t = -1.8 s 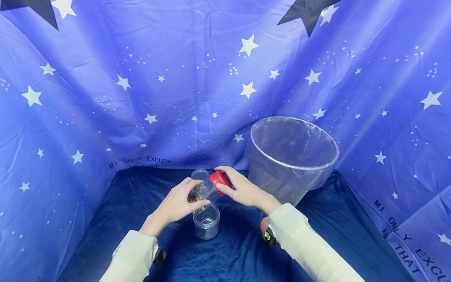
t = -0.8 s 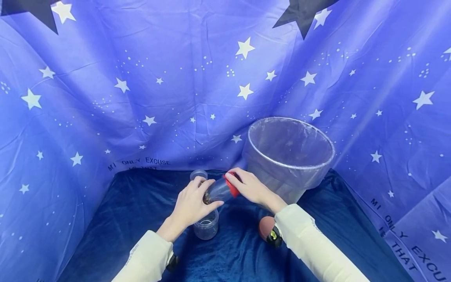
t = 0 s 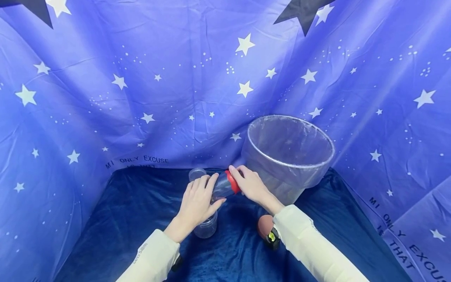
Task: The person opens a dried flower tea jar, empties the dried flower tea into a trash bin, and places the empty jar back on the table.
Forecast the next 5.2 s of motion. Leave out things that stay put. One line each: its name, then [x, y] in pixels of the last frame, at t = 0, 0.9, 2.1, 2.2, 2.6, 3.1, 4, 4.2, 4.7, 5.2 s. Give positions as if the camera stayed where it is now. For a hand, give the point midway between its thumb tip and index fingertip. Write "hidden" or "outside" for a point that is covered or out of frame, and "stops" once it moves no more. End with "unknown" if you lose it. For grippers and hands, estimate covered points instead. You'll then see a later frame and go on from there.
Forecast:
red jar lid: [233, 181] [234, 185] [238, 190] [238, 189] [235, 185] [234, 184] [234, 184] [232, 183] [231, 182] [235, 184]
left hand: [227, 188] [230, 189] [233, 196] [232, 196] [230, 189] stops
right hand: [236, 172] [244, 176] [247, 181] [245, 179] [239, 175] [240, 174] [237, 177] [236, 179] [237, 178] [239, 173]

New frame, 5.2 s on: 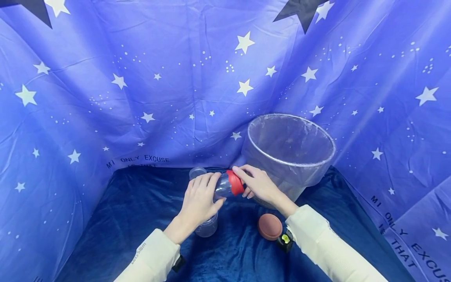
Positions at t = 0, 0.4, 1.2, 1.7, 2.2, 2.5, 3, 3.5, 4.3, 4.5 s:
right hand: [239, 172] [239, 177] [240, 178] [244, 181] [238, 181] [239, 185] [241, 176] [240, 180] [238, 180] [241, 176]

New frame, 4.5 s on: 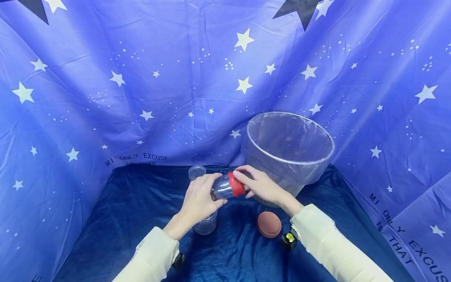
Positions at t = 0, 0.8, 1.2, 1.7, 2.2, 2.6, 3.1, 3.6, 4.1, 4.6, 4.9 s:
clear plastic jar of dried flower tea: [219, 187] [218, 185] [217, 184] [213, 180] [215, 179] stops
red jar lid: [237, 184] [235, 181] [238, 179] [241, 184] [244, 189] [246, 191] [245, 198] [246, 204] [245, 207] stops
left hand: [230, 189] [227, 187] [223, 186] [219, 181] stops
right hand: [240, 174] [238, 175] [241, 173] [244, 178] [248, 183] [249, 186] [247, 196] [248, 201] [247, 204] stops

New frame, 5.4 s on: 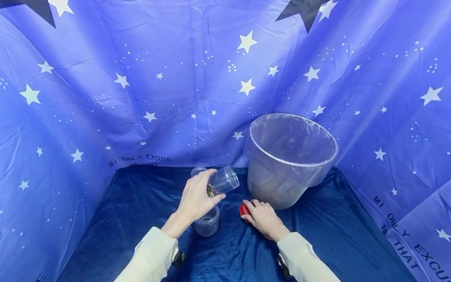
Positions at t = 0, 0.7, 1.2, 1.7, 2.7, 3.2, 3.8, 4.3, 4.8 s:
clear plastic jar of dried flower tea: [221, 182] [223, 182] [224, 181] [222, 180] [219, 178] [216, 174] [214, 170] [211, 164] [212, 157]
left hand: [226, 183] [228, 183] [228, 183] [227, 181] [223, 180] [221, 177] [218, 171] [215, 166] [217, 159]
right hand: [249, 208] [246, 212] [246, 213] [246, 214] [247, 205] [246, 195] [245, 184] [246, 172] [253, 155]

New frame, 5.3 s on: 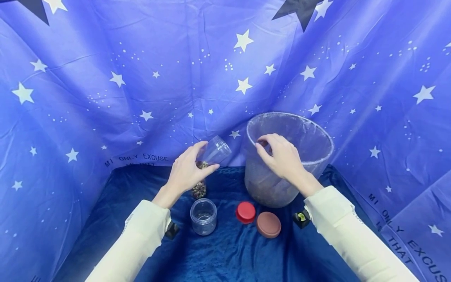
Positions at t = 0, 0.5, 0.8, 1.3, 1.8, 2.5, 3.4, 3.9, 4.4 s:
clear plastic jar of dried flower tea: [213, 153] [217, 149] [220, 146] [225, 146] [229, 145] [229, 148] [237, 144] [242, 143] [246, 143]
left hand: [219, 154] [224, 149] [225, 147] [230, 147] [232, 149] [234, 151] [240, 147] [242, 146] [247, 143]
right hand: [264, 144] [281, 139] [293, 135] [317, 131] [334, 134] [337, 148] stops

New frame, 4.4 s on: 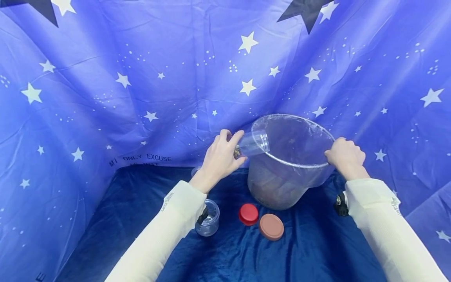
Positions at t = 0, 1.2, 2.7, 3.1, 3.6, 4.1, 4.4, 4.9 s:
clear plastic jar of dried flower tea: [250, 144] [259, 139] [261, 135] [265, 137] [266, 138] [262, 137] [259, 135] [264, 137]
left hand: [251, 144] [255, 138] [253, 133] [260, 131] [263, 131] [256, 135] [251, 134] [259, 132]

